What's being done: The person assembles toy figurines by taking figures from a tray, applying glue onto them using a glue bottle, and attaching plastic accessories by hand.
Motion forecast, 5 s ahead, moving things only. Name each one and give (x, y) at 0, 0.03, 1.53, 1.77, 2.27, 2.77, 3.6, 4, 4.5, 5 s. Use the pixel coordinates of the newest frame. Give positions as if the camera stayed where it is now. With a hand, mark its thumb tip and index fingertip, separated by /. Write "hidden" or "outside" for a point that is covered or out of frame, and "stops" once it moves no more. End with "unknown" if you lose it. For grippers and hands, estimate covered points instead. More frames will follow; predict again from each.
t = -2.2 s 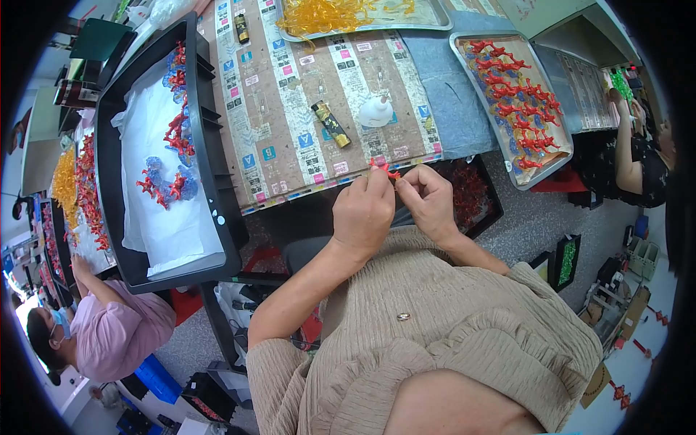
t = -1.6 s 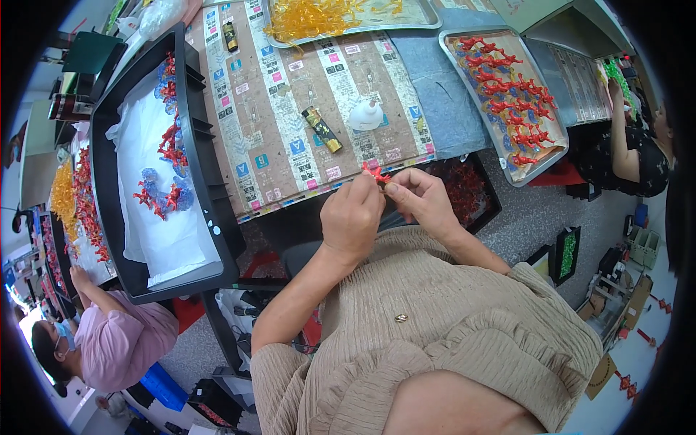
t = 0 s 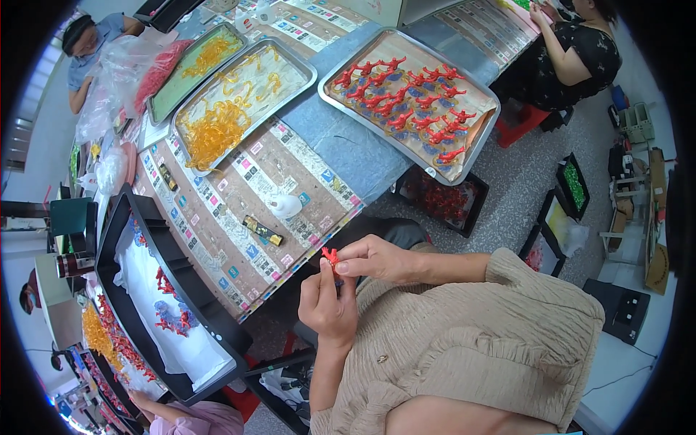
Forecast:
red figurine with blue base and yellow ring: (332, 261) (332, 261) (357, 247) (405, 175) (463, 113) (464, 119) stops
red figurine with blue base: (183, 316) (183, 316) (183, 316) (183, 316) (183, 316) (183, 316) (180, 323) (273, 321) (287, 293) (279, 290)
left hand: (343, 271)/(326, 258) (341, 271)/(327, 258) (358, 270)/(360, 248) (357, 278)/(347, 253) (275, 337)/(265, 318) (182, 346)/(171, 336) (186, 334)/(179, 331) (270, 333)/(265, 328) (290, 303)/(283, 279) (289, 300)/(279, 279)
right hand: (339, 269)/(339, 282) (339, 268)/(340, 282) (368, 233)/(365, 230) (428, 161)/(423, 155) (480, 104)/(479, 98) (492, 107)/(489, 96) (352, 222)/(345, 216) (305, 317)/(267, 299) (305, 284)/(296, 295) (295, 213)/(292, 183)

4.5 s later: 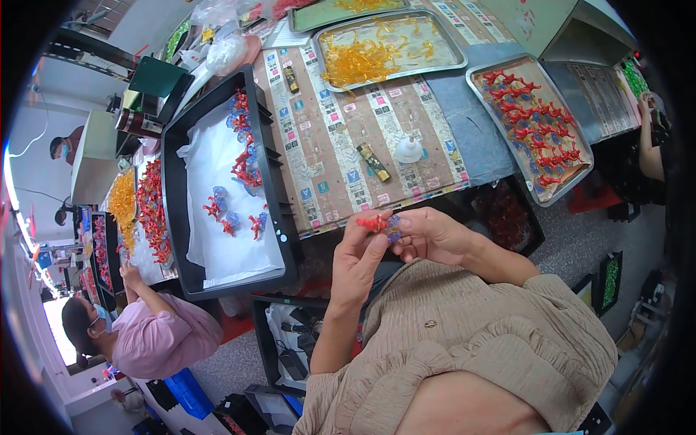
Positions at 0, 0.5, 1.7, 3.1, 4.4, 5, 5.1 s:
red figurine with blue base: (380, 225) (366, 221) (372, 226) (377, 222) (385, 231) stops
white glue bottle: (409, 149) (409, 149) (446, 217) (448, 215) (444, 222) (444, 221) (445, 214)
left hand: (379, 234)/(379, 212) (373, 234)/(369, 212) (388, 243)/(376, 223) (383, 239)/(380, 223) (399, 245)/(383, 237) stops
right hand: (403, 222)/(384, 231) (412, 161)/(421, 136) (433, 241)/(444, 206) (434, 238)/(443, 204) (429, 244)/(439, 211) (429, 240)/(440, 209) (430, 232)/(442, 201)

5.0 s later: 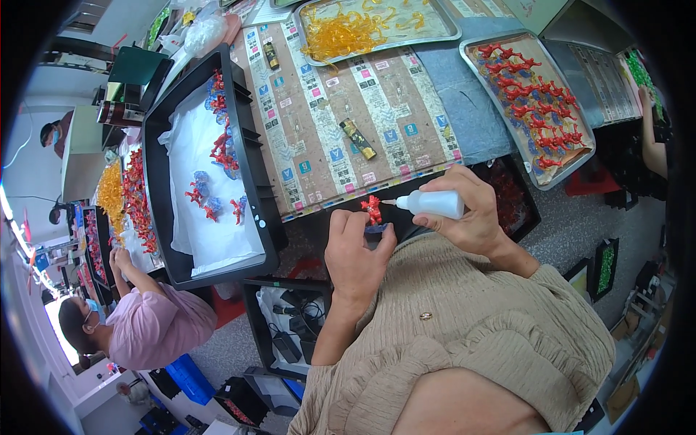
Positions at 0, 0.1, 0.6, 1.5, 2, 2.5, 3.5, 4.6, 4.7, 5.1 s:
red figurine with blue base: (373, 213) (371, 212) (363, 217) (361, 219) (365, 216) (380, 208) (391, 211) stops
white glue bottle: (433, 203) (434, 195) (395, 121) stops
curved translucent yellow plastic accessory: hidden hidden hidden hidden (425, 27) (397, 181) (380, 208) (386, 212) stops
left hand: (388, 228)/(371, 219) (386, 228)/(370, 220) (364, 233)/(360, 222) (358, 233)/(361, 220) (363, 230)/(366, 218) (375, 223)/(380, 211) (391, 232)/(392, 216) (396, 232)/(395, 217) stops
right hand: (417, 222)/(429, 189) (418, 214)/(432, 181) (392, 136)/(397, 114) (401, 21)/(403, 23) (426, 39)/(426, 32) (417, 193)/(405, 185) (413, 224)/(407, 210) stops

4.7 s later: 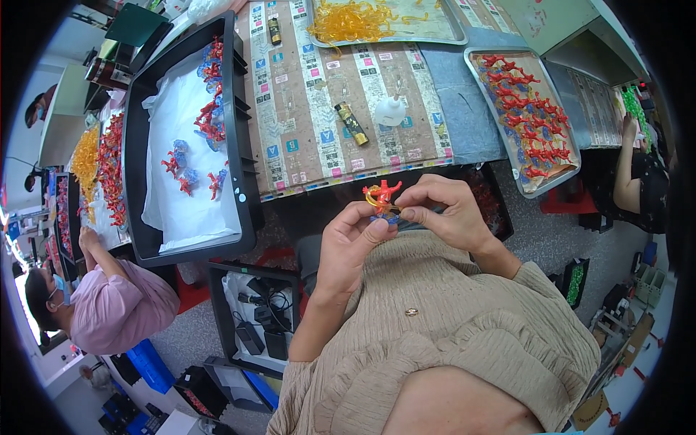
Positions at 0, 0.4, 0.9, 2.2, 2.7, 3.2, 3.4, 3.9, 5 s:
red figurine with blue base: (384, 200) (385, 201) (389, 202) (394, 204) (395, 207) (397, 203) (396, 201) (396, 190) (413, 165)
curved translucent yellow plastic accessory: (373, 199) (371, 203) (374, 211) (379, 211) (379, 215) (381, 208) (380, 206) (396, 195) (420, 166)
left hand: (383, 221)/(383, 207) (384, 220)/(385, 204) (392, 225)/(392, 203) (396, 226)/(396, 209) (398, 231)/(397, 210) (401, 227)/(404, 208) (400, 218)/(400, 204) (398, 209)/(389, 187) (415, 185)/(410, 186)
right hand: (406, 214)/(401, 202) (403, 213)/(399, 201) (405, 215)/(403, 204) (404, 217)/(412, 211) (404, 221)/(412, 213) (403, 218)/(412, 213) (403, 216)/(412, 211) (401, 202)/(406, 196) (424, 175)/(429, 176)

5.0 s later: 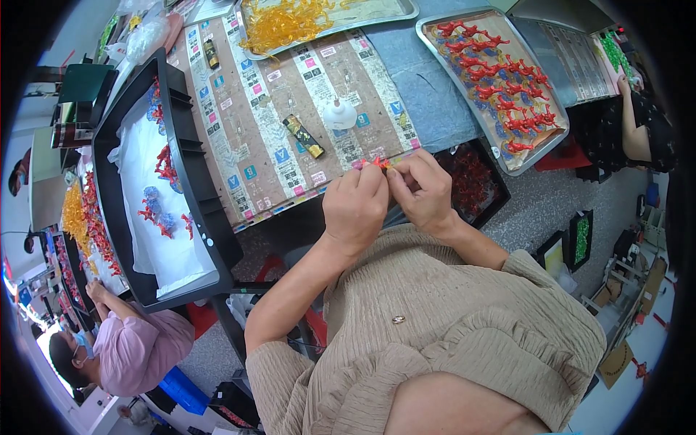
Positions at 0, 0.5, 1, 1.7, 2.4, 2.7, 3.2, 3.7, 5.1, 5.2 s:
red figurine with blue base: (377, 166) (381, 165) (379, 167) (377, 169) (374, 169) (374, 169) (378, 168) (378, 169) (381, 192) (380, 190)
curved translucent yellow plastic accessory: (385, 165) (392, 166) (389, 167) (387, 176) (385, 174) (384, 174) (387, 174) (388, 175) (393, 201) (388, 202)
left hand: (383, 187)/(378, 189) (383, 183)/(380, 186) (383, 182)/(379, 184) (379, 179)/(374, 174) (381, 182)/(375, 175) (379, 183)/(373, 173) (381, 187)/(375, 168) (382, 186)/(377, 174) (389, 209)/(376, 193) (391, 211)/(371, 190)
right hand: (392, 174)/(397, 174) (396, 168)/(405, 173) (393, 172)/(405, 179) (396, 174)/(400, 177) (395, 172)/(397, 172) (394, 178)/(396, 177) (394, 181)/(396, 178) (397, 176)/(400, 175) (398, 211)/(402, 197) (392, 217)/(395, 201)

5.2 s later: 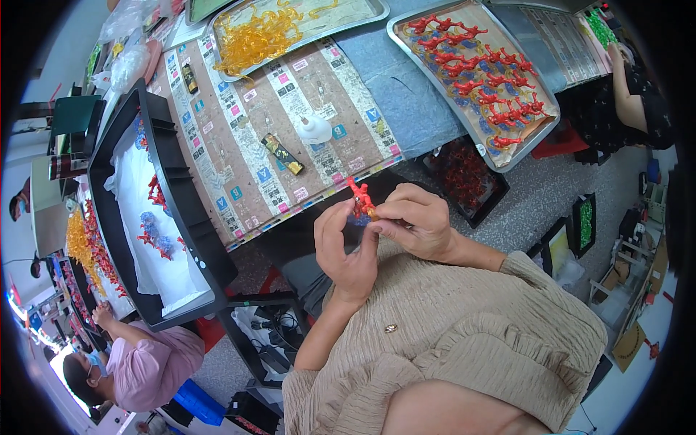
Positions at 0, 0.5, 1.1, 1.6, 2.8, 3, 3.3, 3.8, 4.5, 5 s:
red figurine with blue base: (361, 201) (358, 202) (345, 205) (351, 205) (339, 214) (338, 215) (337, 218) (334, 220) (329, 221) (315, 224)
curved translucent yellow plastic accessory: (370, 213) (362, 216) (379, 214) (379, 209) (392, 188) (403, 184) (418, 190) (435, 198) outside hidden
left hand: (376, 220)/(352, 202) (373, 224)/(349, 202) (358, 215)/(341, 199) (356, 218)/(345, 200) (335, 226)/(332, 210) (334, 228)/(331, 214) (330, 231)/(330, 217) (330, 234)/(328, 219) (323, 236)/(324, 222) (307, 236)/(310, 222)
right hand: (375, 228)/(376, 212) (367, 230)/(367, 214) (390, 196)/(389, 195) (392, 184)/(382, 189) (400, 164)/(383, 174) (401, 163)/(383, 174) (404, 170)/(400, 190) (416, 179)/(422, 205) outside outside

